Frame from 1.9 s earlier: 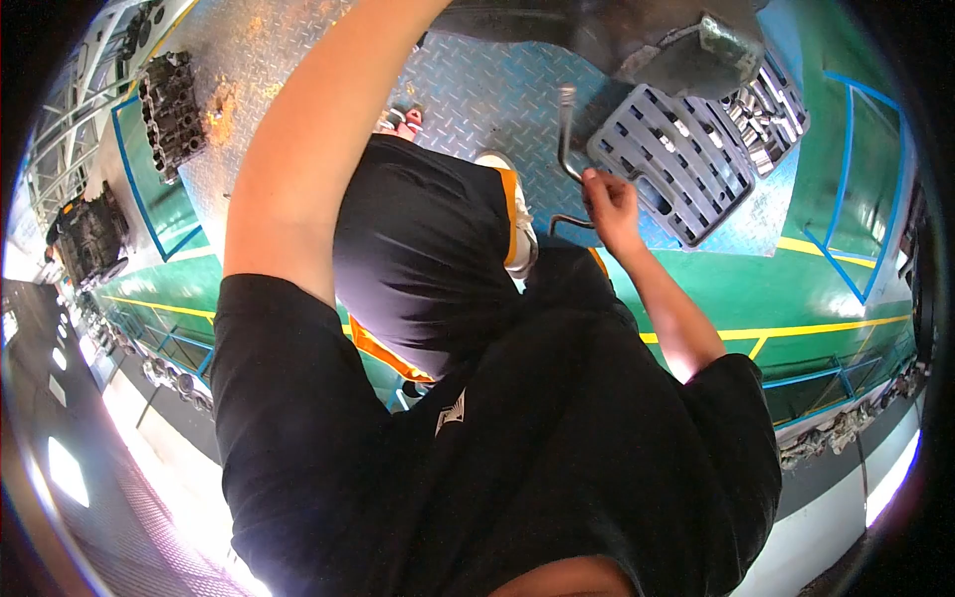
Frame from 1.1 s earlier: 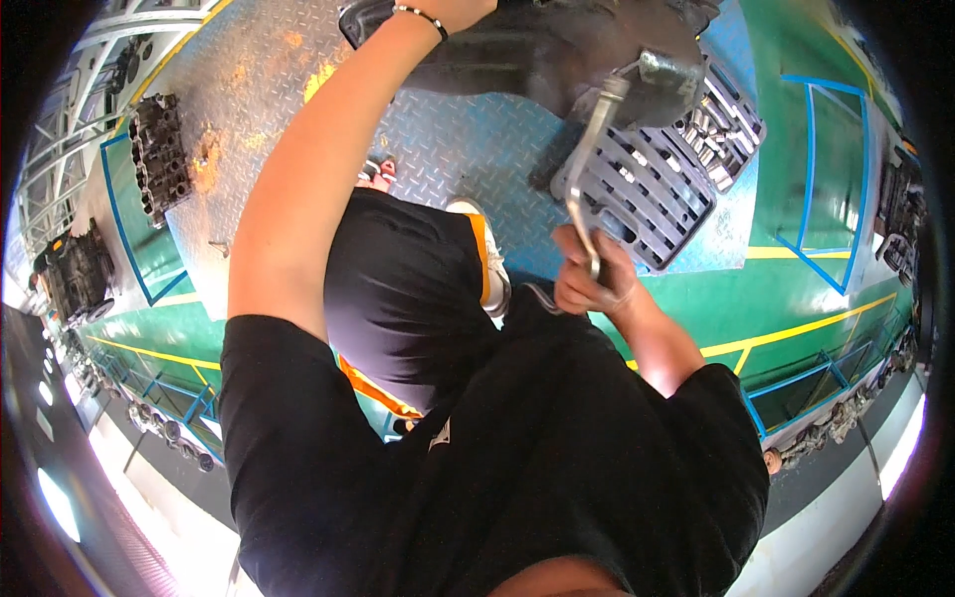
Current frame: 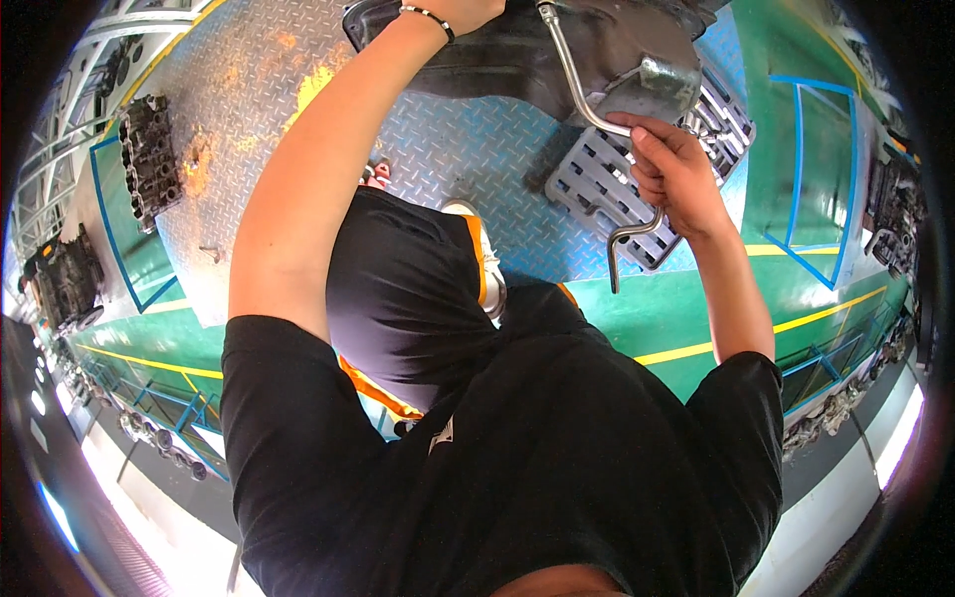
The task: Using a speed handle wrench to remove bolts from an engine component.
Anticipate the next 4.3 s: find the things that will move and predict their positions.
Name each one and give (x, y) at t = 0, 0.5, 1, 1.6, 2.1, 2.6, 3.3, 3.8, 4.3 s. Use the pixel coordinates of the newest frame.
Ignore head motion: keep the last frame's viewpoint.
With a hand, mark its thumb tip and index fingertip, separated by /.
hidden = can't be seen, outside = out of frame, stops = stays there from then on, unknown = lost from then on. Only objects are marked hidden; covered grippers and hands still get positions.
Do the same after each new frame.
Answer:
chrome speed handle wrench: (657, 175) (693, 174) (695, 167) (708, 141) (698, 126) (719, 114) (722, 152) (704, 134) (707, 152)
left hand: outside outside outside outside (643, 96)/(651, 42) (643, 68)/(646, 30) (509, 5)/outside (509, 5)/outside outside
right hand: (640, 132)/(616, 122) (664, 107)/(626, 104) (664, 85)/(628, 73) (666, 54)/(700, 81) (663, 51)/(692, 73) (681, 132)/(704, 87) (741, 84)/(692, 95) (737, 76)/(666, 76) (738, 96)/(680, 100)

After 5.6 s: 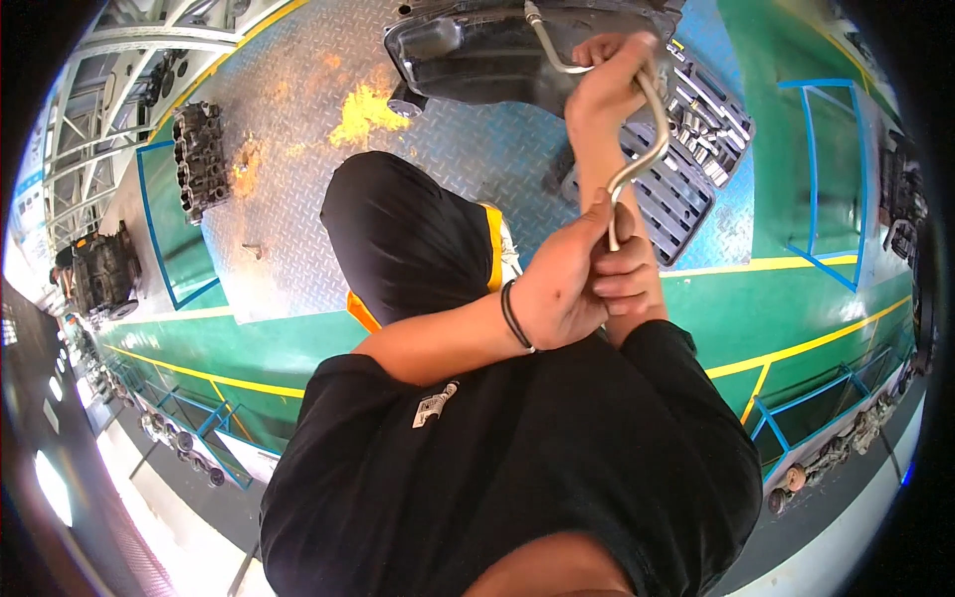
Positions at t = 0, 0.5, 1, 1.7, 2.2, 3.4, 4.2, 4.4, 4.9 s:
chrome speed handle wrench: (652, 101) (616, 153) (554, 125) (583, 117) (496, 148) (568, 116) (548, 162) (482, 106) (459, 116)
left hand: (613, 194)/(640, 230) (597, 205)/(598, 242) (596, 202)/(586, 237) (554, 206)/(568, 231) (571, 219)/(581, 250) (528, 197)/(540, 218) (545, 197)/(556, 229) (546, 189)/(558, 222) (542, 187)/(551, 214)
right hand: (655, 43)/(621, 58) (603, 146)/(602, 148) (508, 90)/(539, 101) (539, 67)/(563, 78) (484, 133)/(494, 148) (532, 74)/(546, 84) (544, 129)/(540, 145) (469, 85)/(475, 96) (452, 89)/(458, 103)

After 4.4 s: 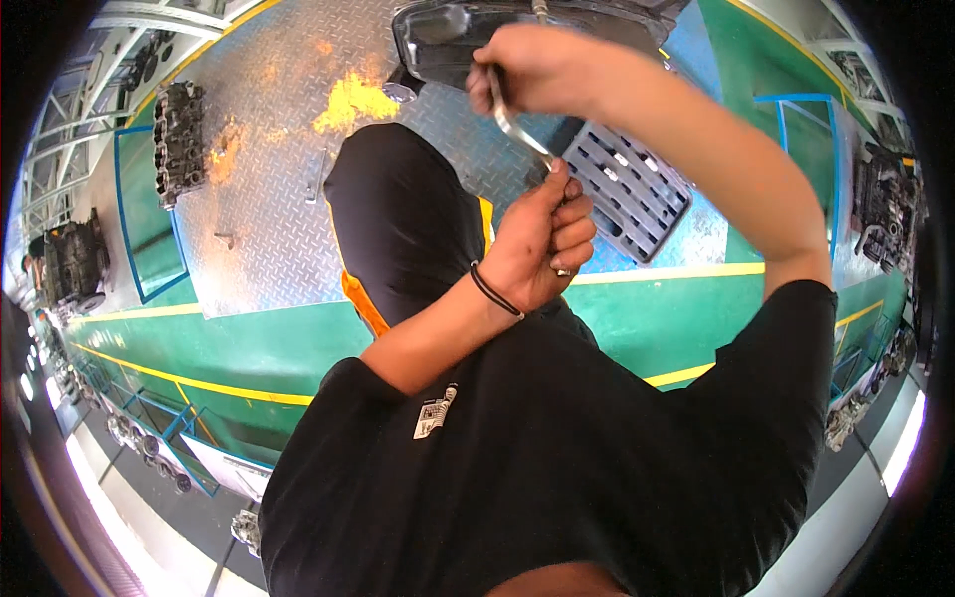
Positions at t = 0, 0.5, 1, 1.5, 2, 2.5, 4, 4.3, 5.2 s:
chrome speed handle wrench: (494, 82) (469, 91) (484, 124) (536, 138) (507, 93) (500, 94) (494, 171) (499, 188) (519, 256)
left hand: (555, 165)/(567, 197) (552, 163)/(560, 189) (549, 164)/(562, 188) (566, 162)/(579, 186) (567, 151)/(573, 185) (531, 162)/(526, 190) (537, 218)/(537, 262) (541, 241)/(539, 286) (544, 303)/(540, 311)
right hand: (478, 64)/(484, 75) (459, 68)/(464, 81) (483, 88)/(481, 104) (527, 107)/(524, 126) (478, 47)/(498, 61) (485, 33)/(491, 53) (600, 1)/(591, 5) (633, 13)/(625, 18) (698, 74)/(664, 81)

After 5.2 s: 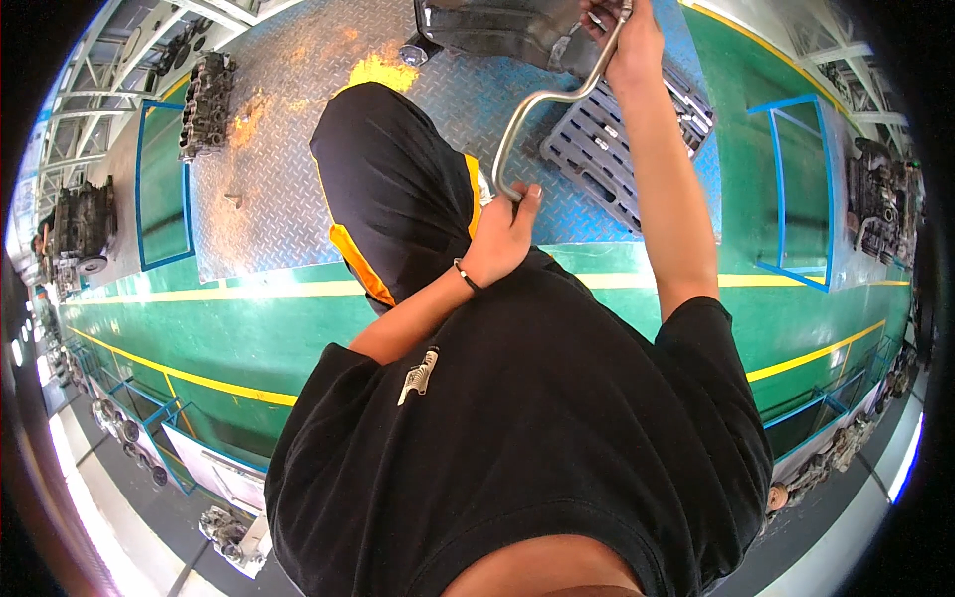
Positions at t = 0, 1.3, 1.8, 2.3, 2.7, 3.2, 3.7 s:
chrome speed handle wrench: (507, 139) (522, 134) (616, 55) (748, 144) (736, 193) (751, 194) (689, 200)
left hand: (532, 190)/(531, 210) (523, 179)/(519, 212) (554, 140)/(543, 111) (330, 171)/(330, 167) (385, 200)/(382, 197) (336, 149)/(321, 151) (307, 164)/(306, 168)
right hand: outside outside/(593, 10) unknown

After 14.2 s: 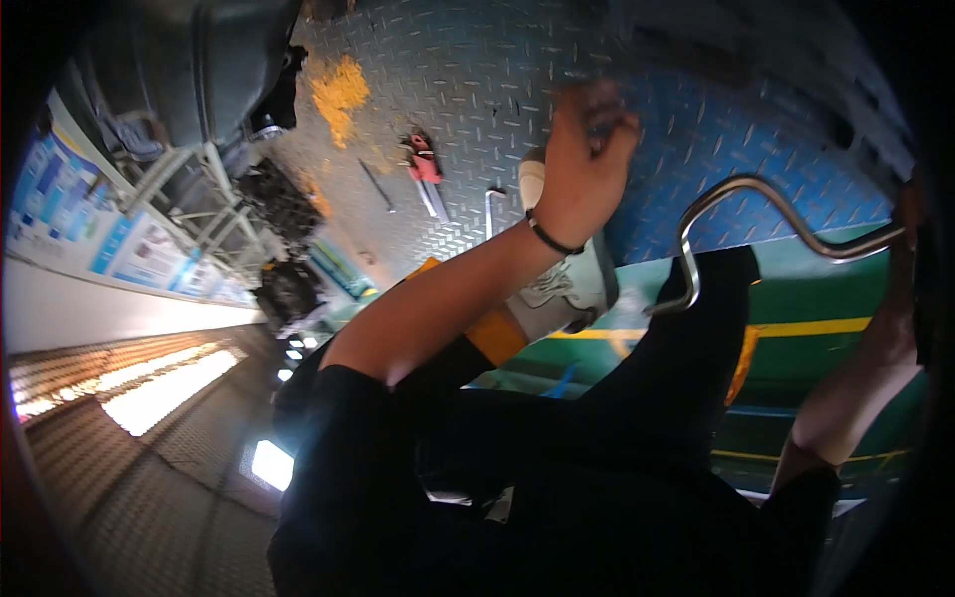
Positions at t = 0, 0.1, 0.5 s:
left hand: (646, 128)/(641, 104) (655, 184)/(663, 176) (592, 258)/(642, 341)

